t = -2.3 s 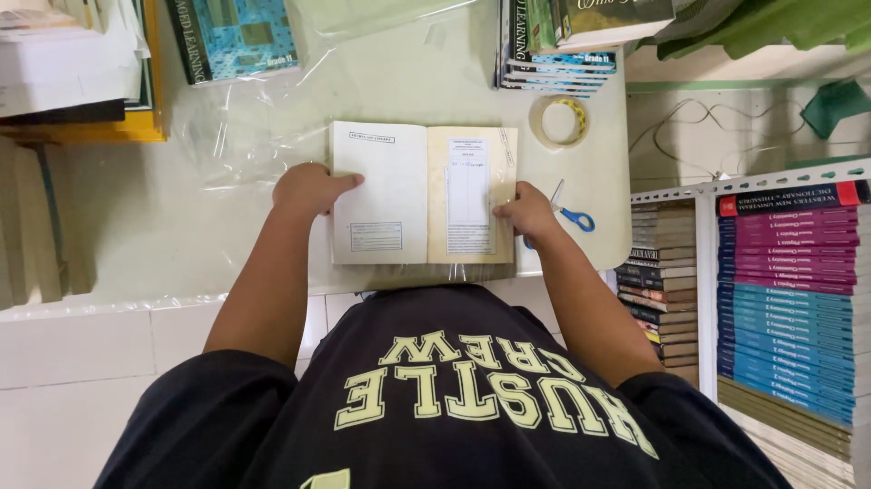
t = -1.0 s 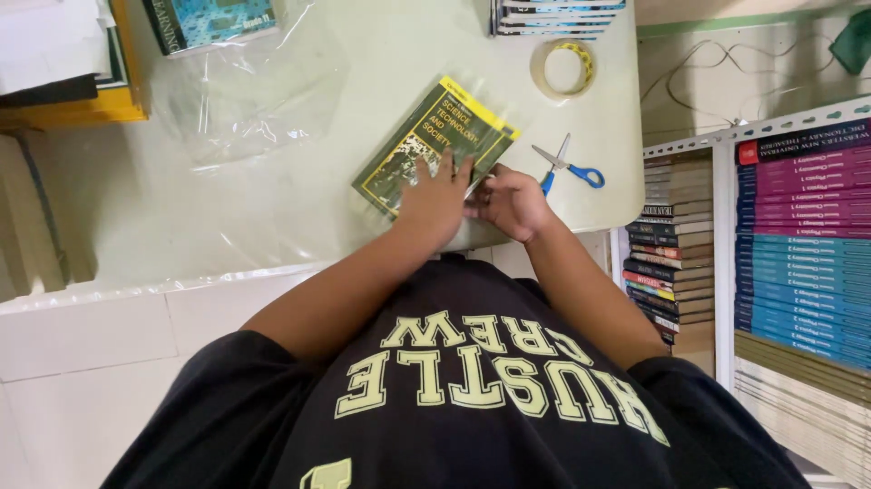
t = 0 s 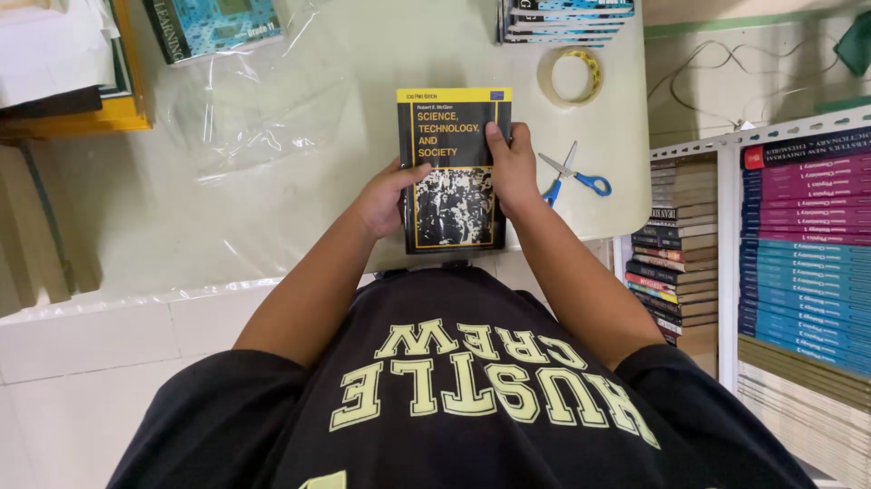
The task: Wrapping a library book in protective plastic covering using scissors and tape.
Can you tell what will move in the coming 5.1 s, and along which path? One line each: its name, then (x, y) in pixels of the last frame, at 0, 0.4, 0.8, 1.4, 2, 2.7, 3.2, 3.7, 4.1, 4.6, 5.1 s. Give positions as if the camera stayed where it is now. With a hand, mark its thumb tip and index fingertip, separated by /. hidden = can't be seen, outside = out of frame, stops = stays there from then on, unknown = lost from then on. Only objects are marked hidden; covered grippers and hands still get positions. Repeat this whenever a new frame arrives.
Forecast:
black and yellow book in clear plastic cover: (455, 170) (443, 175) (445, 174) (452, 170) (446, 169) (442, 174) (447, 177) (453, 175) (446, 161) (440, 161) (431, 157)
left hand: (426, 165)/(434, 154) (421, 177)/(436, 171) (412, 172)/(439, 169) (421, 175)/(406, 158) (433, 193)/(409, 136) (411, 178)/(389, 145) (413, 196)/(398, 172) (430, 201)/(409, 158) (416, 192)/(419, 150) (403, 160)/(426, 166) (397, 159)/(419, 156)
right hand: (493, 125)/(493, 131) (477, 136)/(473, 136) (475, 145)/(478, 123) (475, 149)/(486, 132) (440, 181)/(443, 137) (438, 187)/(439, 140) (450, 186)/(474, 137) (499, 172)/(504, 155) (497, 157)/(508, 137) (501, 152)/(485, 140) (497, 142)/(468, 131)

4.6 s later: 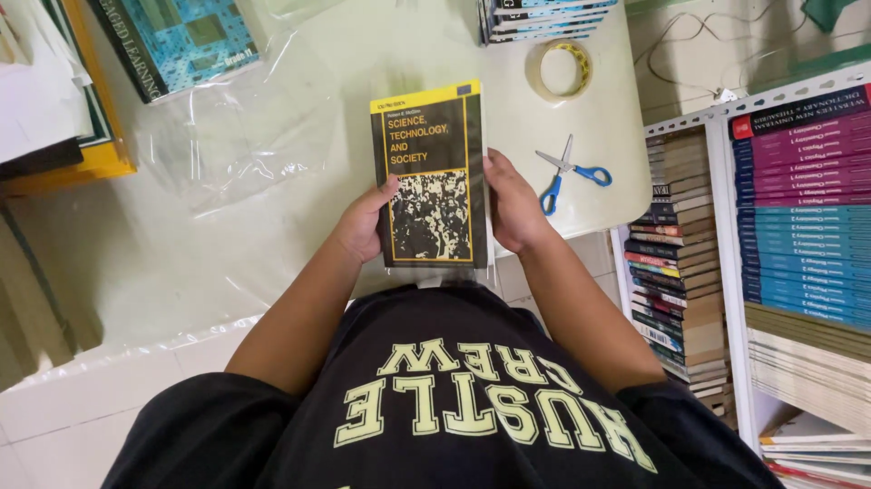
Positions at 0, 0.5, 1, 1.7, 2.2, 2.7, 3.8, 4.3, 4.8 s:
black and yellow book in clear plastic cover: (430, 174) (420, 172) (417, 178) (416, 176) (447, 169) (440, 185) (450, 185) (451, 194) (459, 192)
left hand: (392, 177)/(417, 179) (386, 178)/(408, 170) (383, 179)/(416, 177) (382, 179)/(414, 174) (423, 191)/(424, 176) (419, 181)/(437, 184) (419, 179)/(393, 141) (419, 175)/(395, 141) (408, 150)/(401, 124)
right hand: (489, 160)/(473, 147) (483, 151)/(453, 142) (476, 160)/(447, 154) (477, 153)/(451, 146) (479, 161)/(475, 143) (463, 175)/(479, 146) (467, 166)/(469, 147) (463, 156)/(468, 127) (456, 174)/(448, 156)

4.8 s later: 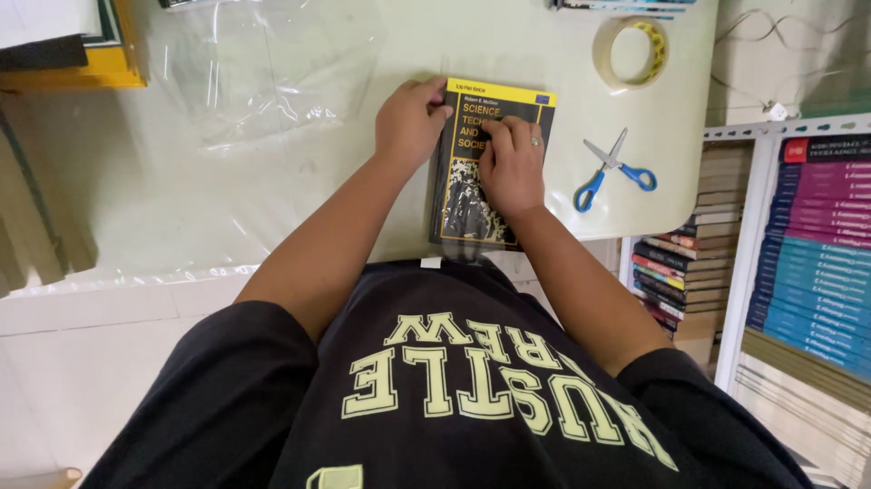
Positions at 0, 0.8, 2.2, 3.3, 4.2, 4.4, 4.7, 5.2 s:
left hand: (444, 111)/(442, 81) (430, 243)/(436, 176) (455, 191)/(455, 183) (449, 200)/(443, 111) (454, 169)/(442, 78) (445, 166)/(420, 118) (442, 161)/(430, 112) (460, 124)/(443, 120)
right hand: (491, 146)/(487, 125) (495, 140)/(490, 121) (517, 163)/(539, 136) (490, 170)/(527, 137) (461, 159)/(482, 109) (459, 160)/(480, 110) stops

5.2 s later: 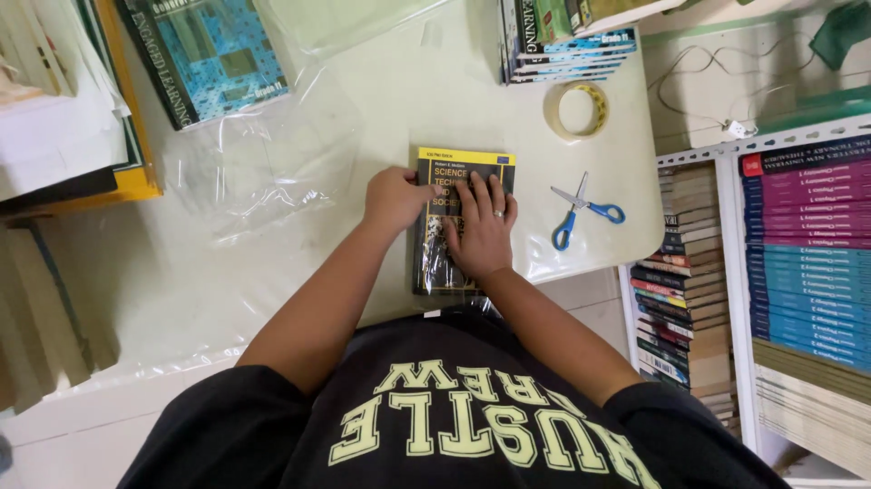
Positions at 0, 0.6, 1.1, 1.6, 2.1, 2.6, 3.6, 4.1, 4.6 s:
black and yellow book in clear plastic cover: (463, 221) (464, 215) (462, 208) (460, 206) (462, 212) (473, 216) (493, 220) (484, 224) (477, 243)
left hand: (440, 192)/(425, 190) (432, 194)/(418, 163) (436, 192)/(438, 177) (424, 175)/(411, 162) (421, 158)/(416, 133) (433, 169)/(432, 137) (450, 156)/(449, 142) (436, 161)/(431, 132) (434, 168)/(428, 140)
right hand: (446, 221)/(461, 182) (503, 190)/(541, 171) (508, 183)/(492, 185) (502, 183)/(492, 189) (506, 190)/(497, 201) (521, 192)/(507, 189) (545, 193)/(530, 179) (529, 193)/(515, 188) (470, 160)/(461, 136)

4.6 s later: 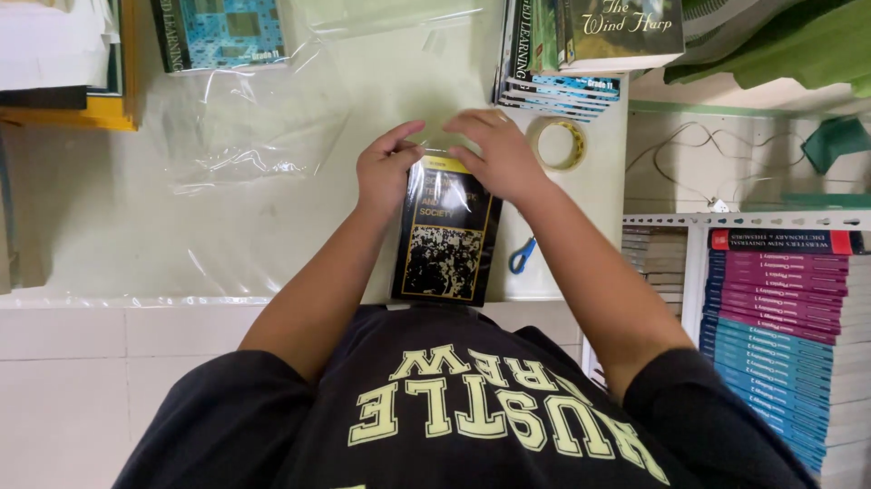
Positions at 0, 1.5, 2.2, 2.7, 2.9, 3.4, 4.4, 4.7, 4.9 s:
black and yellow book in clear plastic cover: (448, 228) (439, 182) (441, 162) (435, 197) (414, 208) (397, 232) (399, 221) stops
left hand: (421, 152)/(420, 124) (404, 186)/(407, 170) (395, 160)/(412, 155) (421, 187)/(410, 179) (405, 193)/(403, 179) (397, 215)/(397, 196) (454, 184)/(453, 164) (458, 181)/(458, 160) (459, 180)/(460, 160)
right hand: (457, 145)/(453, 121) (483, 178)/(520, 141) (475, 159)/(474, 146) (468, 215)/(470, 209) (467, 228)/(462, 216) (458, 248)/(466, 240) (489, 182)/(496, 176) (465, 177)/(465, 168) (465, 181)/(467, 173)

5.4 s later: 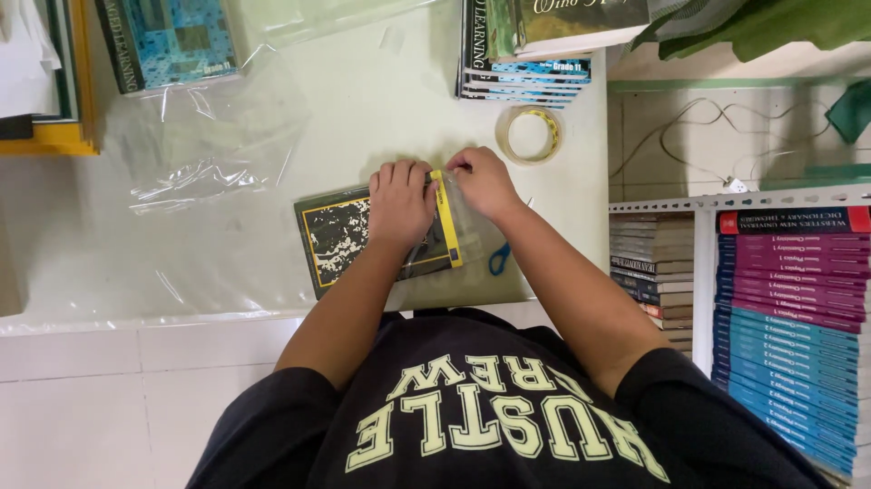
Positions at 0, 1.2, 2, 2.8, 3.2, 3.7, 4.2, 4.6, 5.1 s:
black and yellow book in clear plastic cover: (380, 231) (400, 217) (408, 162) (406, 167) (434, 162) (454, 162) (452, 165) (456, 164) (443, 175)
left hand: (435, 186)/(427, 169) (409, 206)/(399, 180) (382, 158)/(386, 144) (389, 175)/(398, 154) (408, 172)/(423, 154) (410, 167)/(419, 164) (415, 178)/(419, 171) (423, 176)/(425, 173) (425, 160)/(424, 150)
right hand: (455, 173)/(451, 170) (439, 173)/(437, 163) (461, 163)/(449, 162) (463, 150)/(447, 151) (483, 158)/(482, 156) (496, 169)/(500, 170) (494, 173)/(495, 172) (498, 172)/(496, 170) (484, 182)/(481, 182)

